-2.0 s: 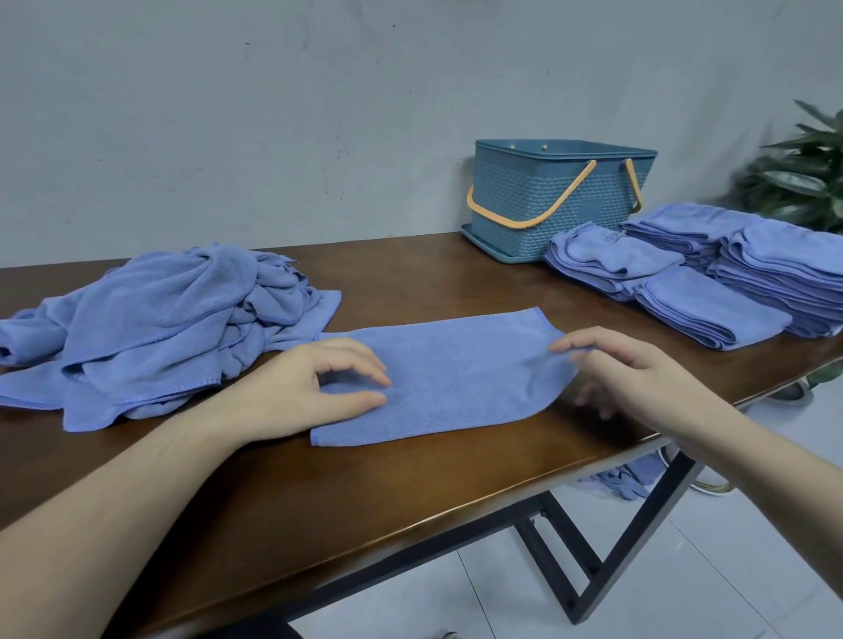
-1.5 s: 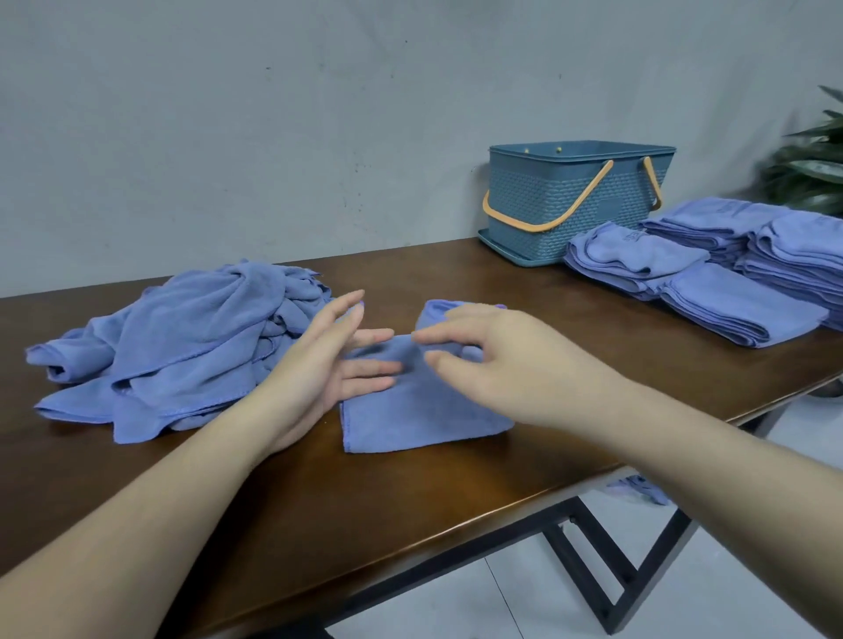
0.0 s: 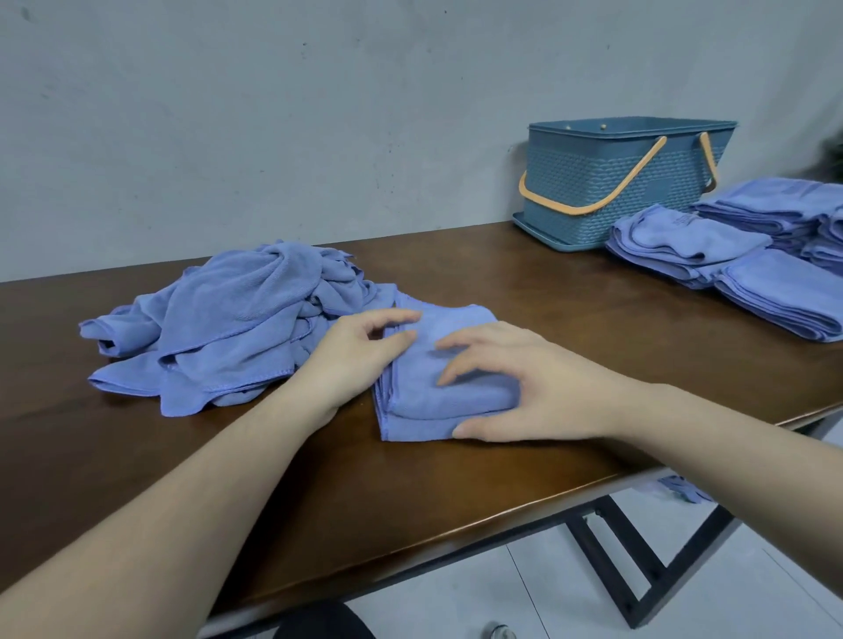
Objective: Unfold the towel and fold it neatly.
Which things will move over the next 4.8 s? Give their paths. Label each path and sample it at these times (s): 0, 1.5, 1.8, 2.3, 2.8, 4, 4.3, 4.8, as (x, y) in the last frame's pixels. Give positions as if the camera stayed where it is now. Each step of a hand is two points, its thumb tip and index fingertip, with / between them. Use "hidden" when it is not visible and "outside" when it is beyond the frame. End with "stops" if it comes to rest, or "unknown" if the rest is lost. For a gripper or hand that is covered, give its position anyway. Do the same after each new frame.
blue towel: (432, 374) (460, 375) (488, 345) (613, 327) (716, 274) (764, 276) stops
left hand: (412, 331)/(422, 312) (422, 344)/(422, 320) (479, 315)/(441, 269) (698, 231)/(645, 244) (767, 194)/(757, 203) (655, 289)/(645, 281) (493, 331)/(493, 315) (310, 276)/(290, 230)
right hand: (455, 426)/(441, 384) (473, 352)/(454, 322) (536, 326)/(496, 274) (733, 280)/(718, 220) outside (765, 287)/(747, 256) (593, 323)/(574, 298) (391, 325)/(374, 295)

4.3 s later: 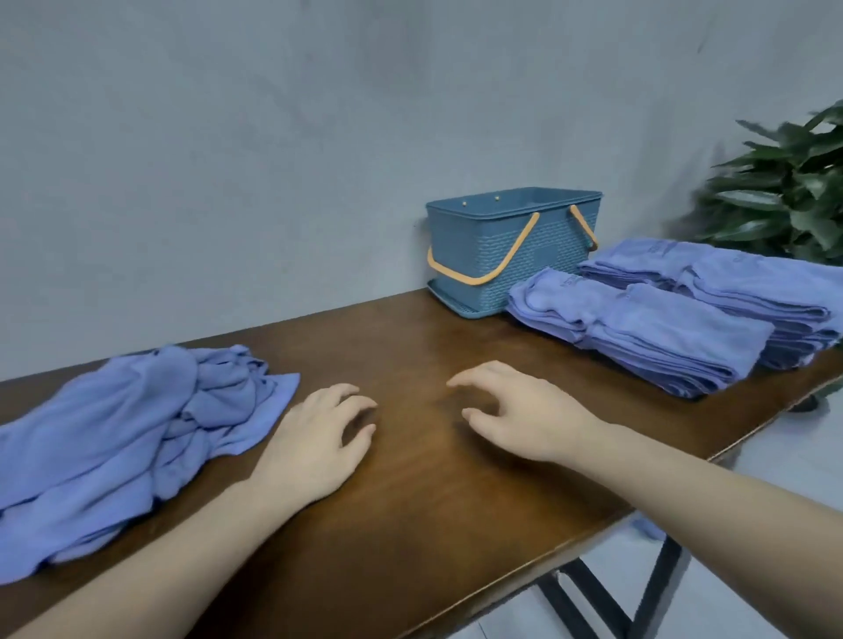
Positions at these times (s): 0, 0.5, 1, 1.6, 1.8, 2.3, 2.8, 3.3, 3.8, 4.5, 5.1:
blue towel with logo: (99, 428) (99, 428) (144, 411) (317, 464) (330, 462) (337, 452) (317, 459) (315, 464) (312, 479) (323, 468) (326, 470)
left hand: (373, 425)/(377, 405) (155, 402)/(133, 355) (204, 395)/(197, 422) (271, 449)/(266, 422) (282, 460)/(272, 478) (309, 451)/(306, 448) (348, 382)/(351, 377) (336, 394)/(312, 407) (340, 398)/(341, 378) (301, 367)/(305, 352) (285, 348)/(295, 346)
right hand: (462, 409)/(445, 383) (259, 437)/(241, 406) (269, 367)/(263, 351) (384, 368)/(355, 355) (403, 369)/(375, 351) (414, 372)/(385, 364) (406, 369)/(414, 368) (429, 351)/(430, 344) (381, 369)/(376, 356) (391, 377)/(393, 374) (394, 381)/(372, 369)

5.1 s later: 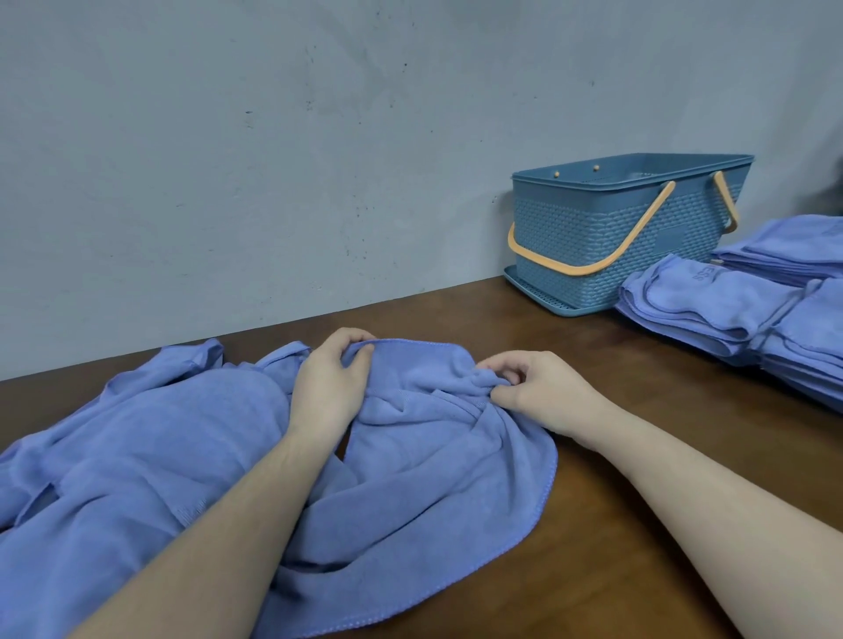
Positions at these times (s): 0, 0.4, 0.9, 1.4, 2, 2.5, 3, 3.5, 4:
blue towel with logo: (402, 487) (410, 495) (425, 477) (411, 444) (357, 478) (341, 494) (369, 590) (462, 633) (462, 606)
left hand: (363, 346)/(374, 344) (364, 342)/(374, 337) (377, 343)/(367, 347) (367, 311)/(373, 295) (361, 401)/(357, 411) (238, 555)/(245, 553) (397, 613)/(388, 562) (454, 591)/(423, 585) (407, 535)/(418, 524)
right hand: (496, 395)/(470, 380) (467, 389)/(483, 401) (505, 336)/(501, 320) (493, 312)/(480, 316) (386, 484)/(376, 444) (415, 522)/(406, 523) (444, 582)/(414, 571) (618, 589)/(618, 630) (564, 484)/(524, 473)

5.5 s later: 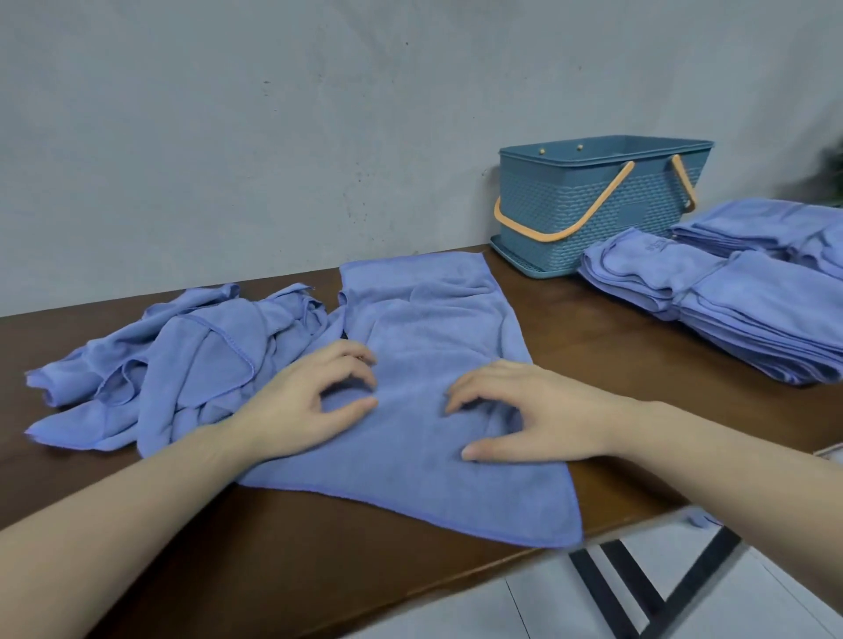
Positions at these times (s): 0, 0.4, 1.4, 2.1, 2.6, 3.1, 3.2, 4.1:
blue towel with logo: (428, 389) (424, 395) (429, 409) (444, 367) (442, 363) (464, 419) (468, 443) (484, 472)
left hand: (373, 402)/(375, 392) (313, 478)/(332, 454) (338, 390)/(325, 364) (333, 309)/(335, 298) (372, 328)/(362, 337) (351, 374)/(337, 392) (352, 397)/(335, 416) (331, 427)/(355, 445)
right hand: (464, 453)/(448, 414) (523, 482)/(512, 475) (535, 456)/(540, 367) (558, 317)/(528, 319) (512, 327)/(505, 325) (559, 403)/(541, 363) (584, 432)/(544, 371) (619, 355)/(601, 324)

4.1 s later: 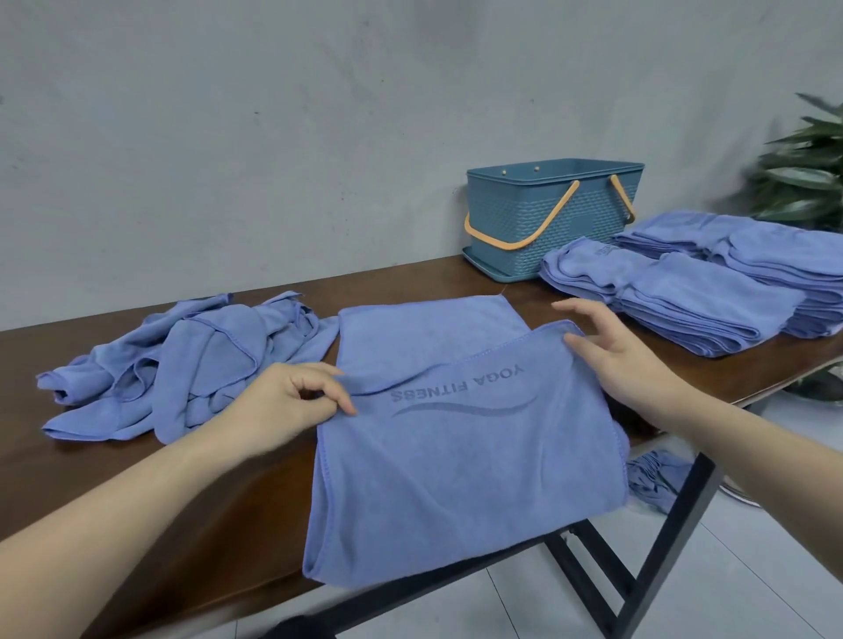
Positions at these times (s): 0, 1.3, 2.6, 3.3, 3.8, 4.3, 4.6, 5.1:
blue towel with logo: (461, 435) (445, 360) (447, 352) (445, 344) (443, 349) (446, 360) (448, 360) (449, 367)
left hand: (330, 406)/(353, 415) (353, 299)/(355, 306) (360, 296)/(347, 292) (356, 361)/(347, 348) (342, 359)/(345, 336) (343, 367)/(349, 355) (353, 395)/(354, 364) (335, 403)/(352, 382)
right hand: (567, 335)/(551, 310) (503, 281)/(504, 272) (507, 283)/(511, 283) (554, 354)/(547, 333) (548, 355)/(547, 318) (575, 361)/(566, 342) (572, 378)/(561, 371) (586, 383)/(577, 382)

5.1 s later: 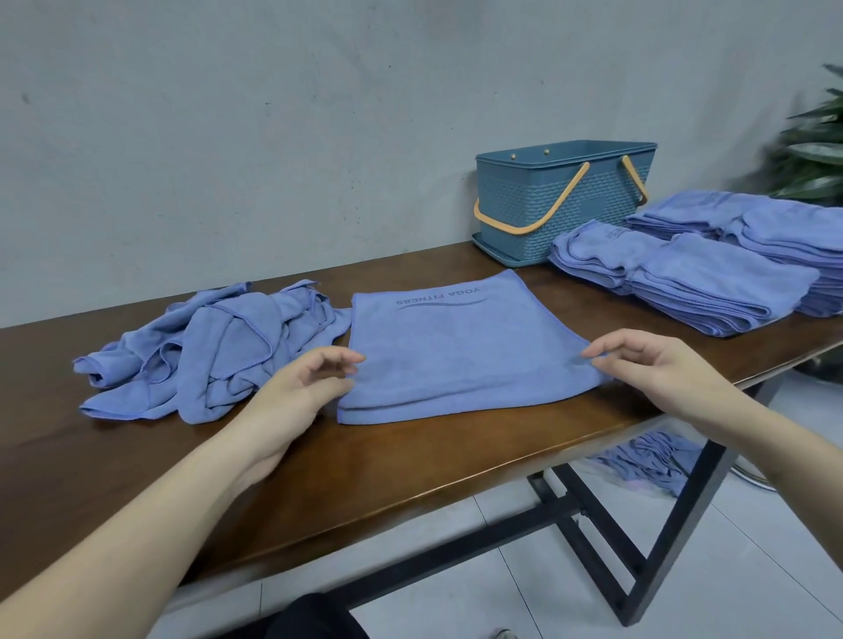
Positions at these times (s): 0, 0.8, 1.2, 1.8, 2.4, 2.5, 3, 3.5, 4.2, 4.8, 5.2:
blue towel with logo: (458, 348) (460, 358) (461, 360) (457, 359) (459, 359) (459, 360) (462, 374) (473, 395) (460, 373) stops
left hand: (349, 383)/(365, 363) (337, 424)/(370, 412) (355, 458)/(368, 422) (327, 419)/(349, 434) (340, 423)/(361, 426) (345, 425)/(366, 426) (343, 421)/(362, 378) (353, 381)/(358, 333) (355, 349)/(359, 310) (363, 361)/(371, 331) (385, 369)/(393, 359)
right hand: (593, 362)/(584, 361) (601, 386)/(585, 380) (605, 415)/(585, 391) (612, 403)/(614, 401) (609, 409)/(587, 408) (616, 413)/(588, 412) (630, 399)/(606, 370) (602, 352)/(580, 320) (550, 329)/(533, 302) (547, 346)/(536, 333) (567, 399)/(551, 376)

